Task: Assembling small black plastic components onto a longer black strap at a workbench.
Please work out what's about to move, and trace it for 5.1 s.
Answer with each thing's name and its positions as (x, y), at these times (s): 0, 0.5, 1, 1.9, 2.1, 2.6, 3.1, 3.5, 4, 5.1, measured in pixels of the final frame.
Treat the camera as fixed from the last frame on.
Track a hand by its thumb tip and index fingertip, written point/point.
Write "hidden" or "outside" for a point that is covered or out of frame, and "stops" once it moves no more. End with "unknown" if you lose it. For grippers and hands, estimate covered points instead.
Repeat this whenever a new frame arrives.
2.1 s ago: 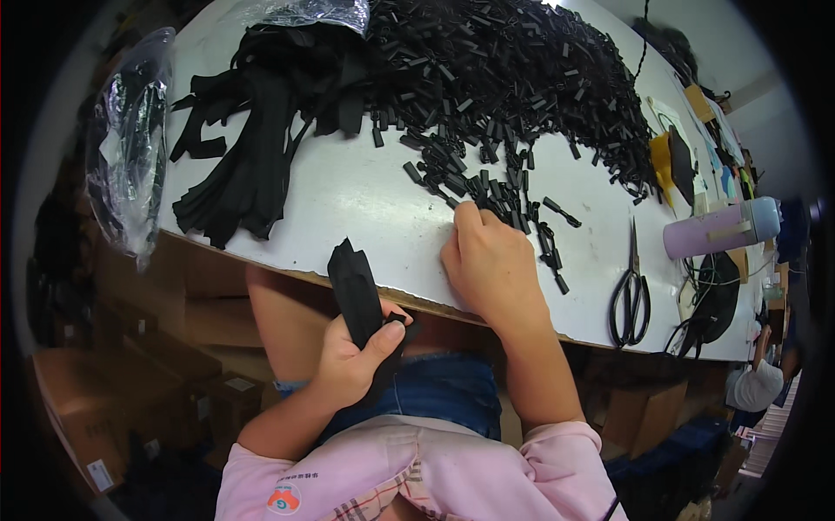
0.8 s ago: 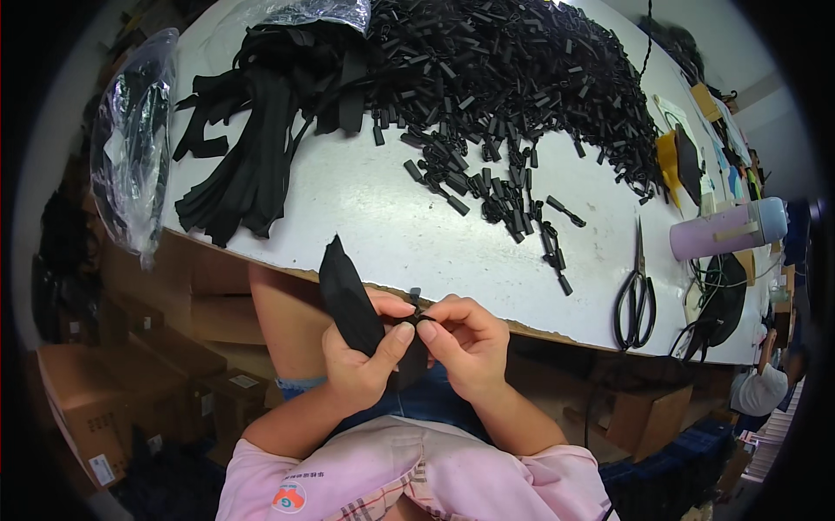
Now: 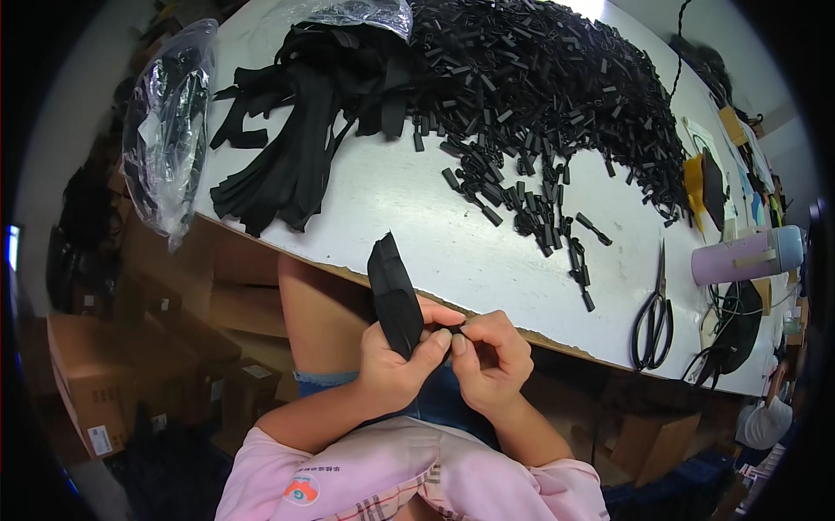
black zipper strip: (395, 297) (386, 299) (343, 270) hidden hidden (570, 276) hidden hidden hidden hidden
bundle of black zipper strips: (290, 159) (290, 159) (290, 159) (287, 111) (274, 109) (421, 286) (414, 257) (409, 257) (455, 333) (359, 312)
left hand: (449, 336)/(453, 319) (434, 339)/(440, 321) (386, 293)/(394, 290) (309, 130)/(286, 122) (300, 126)/(291, 118) (455, 333)/(454, 313) (458, 291)/(448, 266) (442, 289)/(449, 279) (460, 395)/(469, 383) (406, 326)/(411, 315)
right hand: (460, 337)/(463, 333) (449, 345)/(450, 336) (413, 373)/(424, 364) (408, 371)/(411, 345) (407, 370)/(408, 342) (545, 281)/(501, 278) (474, 301)/(504, 239) (443, 331)/(472, 268) (450, 367)/(440, 327) (490, 205)/(525, 140)

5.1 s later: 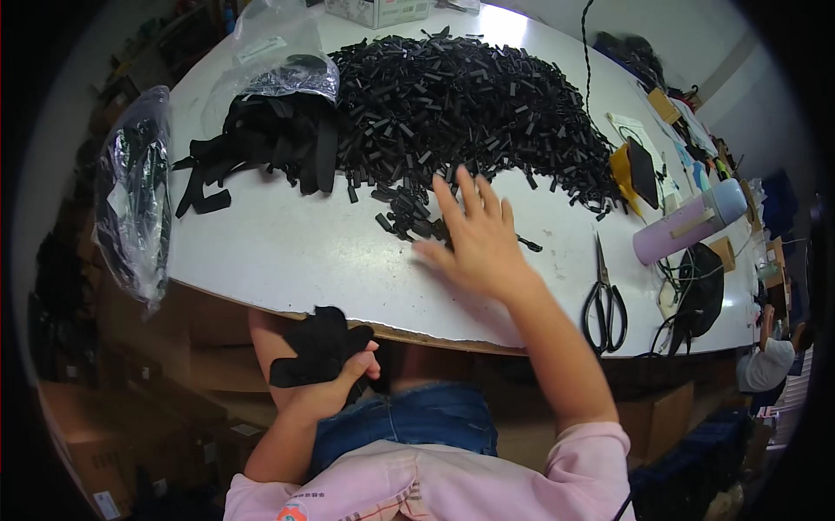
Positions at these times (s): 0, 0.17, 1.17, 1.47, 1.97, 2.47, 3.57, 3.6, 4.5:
bundle of black zipper strips: (326, 349) (352, 346) (390, 349) (358, 362) (362, 350) (369, 355) (359, 362) (357, 363) (368, 373)
handful of black zipper sliders: (472, 150) (480, 155) (465, 233) stops
black zipper slider with pull tab: hidden hidden (448, 309) (448, 309) (448, 309) (437, 323) (414, 360) (413, 361) (419, 370)
left hand: (367, 355)/(371, 345) (391, 361)/(393, 349) (423, 380)/(419, 377) (421, 389)/(408, 372) (409, 367)/(406, 356) (416, 363)/(417, 351) (414, 371)/(412, 357) (413, 371)/(411, 357) (412, 385)/(412, 369)
right hand: (425, 240)/(447, 176) (437, 177)/(459, 132) (429, 363)/(427, 342) (426, 380)/(425, 374) (465, 339)/(468, 323) (447, 343)/(450, 331) (420, 368)/(421, 364) (420, 368)/(421, 363) (417, 378)/(422, 363)

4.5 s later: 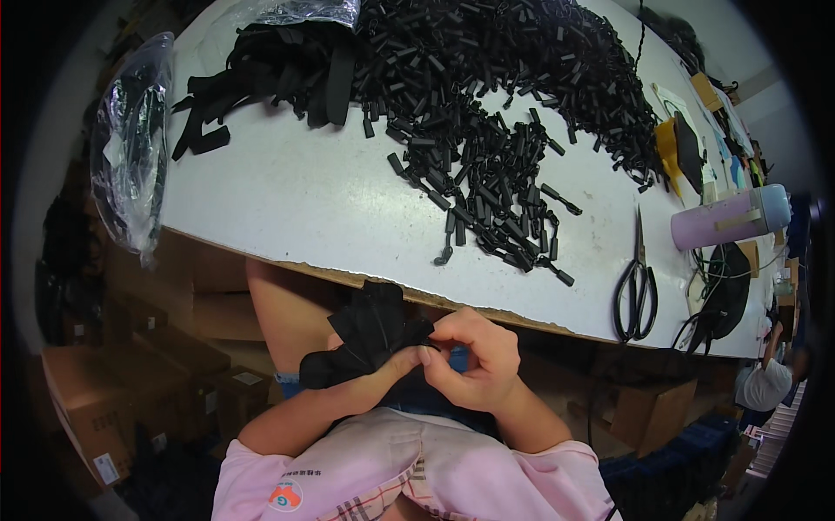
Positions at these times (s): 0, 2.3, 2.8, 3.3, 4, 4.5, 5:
bundle of black zipper strips: (370, 339) (244, 439) (371, 313) (355, 327) (367, 296) (363, 299) (360, 299)
left hand: (420, 354)/(422, 335) outside (412, 338)/(418, 347) (415, 369)/(422, 345) (415, 319)/(414, 308) stops
right hand: (427, 350)/(434, 333) (378, 366)/(377, 333) (440, 336)/(443, 326) (429, 361)/(430, 352) (496, 262)/(493, 240) (488, 265)/(492, 247) (475, 278)/(478, 268)

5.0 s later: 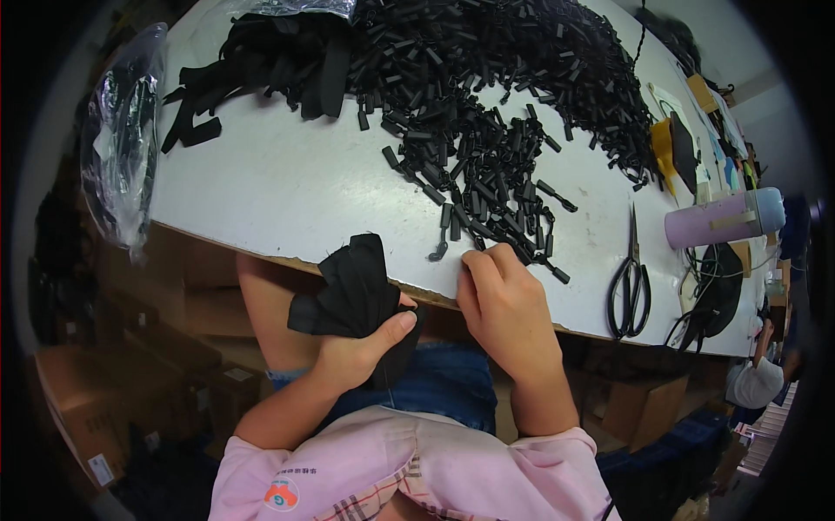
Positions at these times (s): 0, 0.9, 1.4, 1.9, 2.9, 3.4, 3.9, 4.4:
bundle of black zipper strips: (354, 294) (361, 310) (347, 305) (352, 312) (357, 309) (347, 306) (328, 293) (343, 319)
black zipper slider with pull tab: (478, 244) (424, 285) (425, 322) (426, 322) (426, 321) (423, 330) hidden hidden
left hand: (409, 318)/(408, 304) (423, 329)/(425, 318) (414, 329)/(417, 308) (413, 328)/(419, 307) (413, 329)/(423, 310) (410, 327)/(415, 321) (381, 303)/(383, 292) (410, 346)/(402, 324)
right hand: (471, 274)/(474, 264) (434, 322)/(441, 315) (436, 329)/(437, 322) (433, 328)/(432, 319) (431, 331)/(431, 327) (423, 340)/(427, 329) (391, 346)/(402, 332) (416, 343)/(423, 337)

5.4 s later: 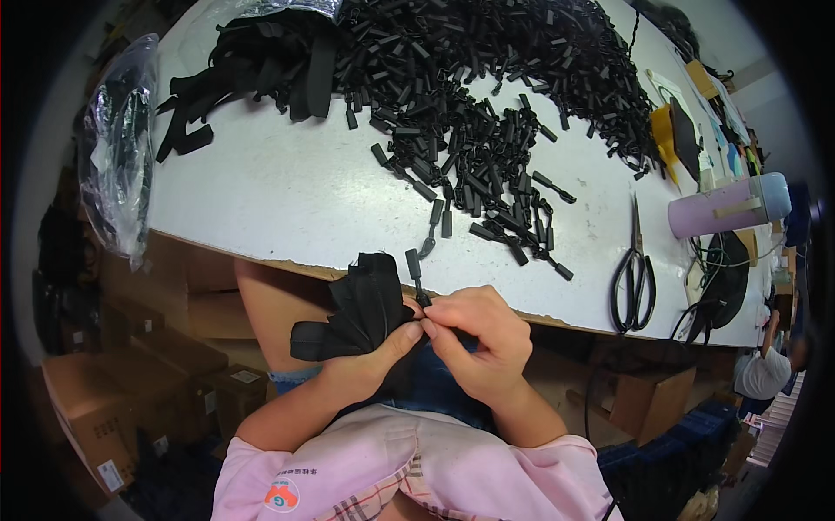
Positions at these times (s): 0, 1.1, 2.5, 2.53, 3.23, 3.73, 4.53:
bundle of black zipper strips: (360, 315) (342, 306) (354, 298) (347, 295) (340, 304) (328, 291) (351, 317)
black zipper slider with pull tab: (417, 277) (414, 288) (415, 308) (417, 308) hidden hidden hidden
black zipper slider with pull tab: (433, 228) (433, 228) (433, 228) (433, 228) (433, 228) (430, 217) (408, 273)
left hand: (413, 323)/(419, 313) (402, 328)/(410, 311) (399, 341)/(401, 306) (392, 340)/(396, 310) (405, 335)/(409, 318) (376, 313)/(383, 304) (413, 326)/(417, 310)
right hand: (436, 318)/(438, 307) (418, 335)/(418, 332) (422, 319)/(428, 298) (426, 320)/(433, 302) (413, 332)/(410, 330) (416, 261)/(421, 244) (422, 319)/(429, 305)

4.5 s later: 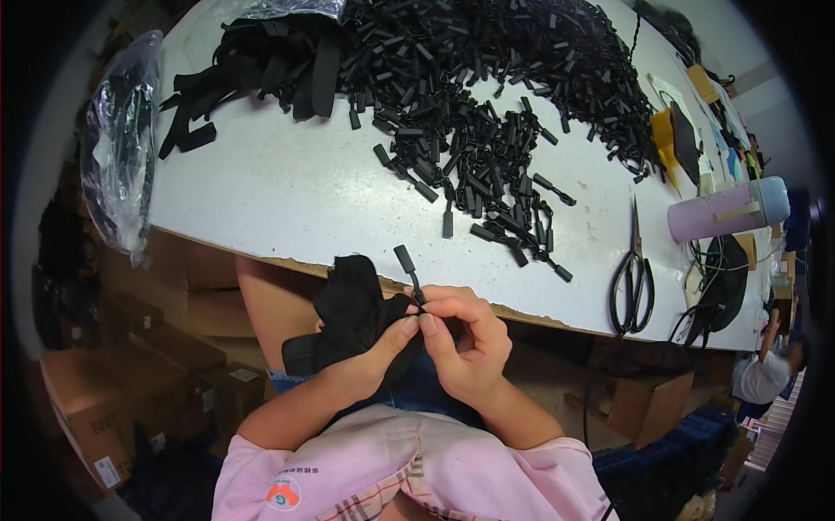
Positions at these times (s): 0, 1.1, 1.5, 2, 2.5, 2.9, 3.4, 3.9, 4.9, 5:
bundle of black zipper strips: (352, 317) (345, 315) (349, 316) (337, 306) (352, 324) (355, 323) (320, 303) (336, 307) (358, 292) (357, 291)
black zipper slider with pull tab: (411, 274) (416, 316) (413, 327) (409, 330) (403, 323) (406, 323) hidden hidden hidden hidden
left hand: (415, 326)/(419, 310) (406, 324)/(412, 300) (412, 338)/(418, 312) (396, 329)/(405, 318) (406, 345)/(400, 327) (403, 335)/(405, 321) (377, 312)/(375, 307) (396, 340)/(395, 309) (410, 315)/(406, 301) (408, 315)/(404, 300)
right hand: (424, 320)/(430, 306) (419, 327)/(422, 325) (419, 336)/(422, 334) (418, 336)/(421, 324) (419, 337)/(421, 322) (420, 335)/(422, 323) (383, 377)/(394, 367) (414, 341)/(411, 336) (491, 230)/(489, 219) (490, 231)/(489, 220)

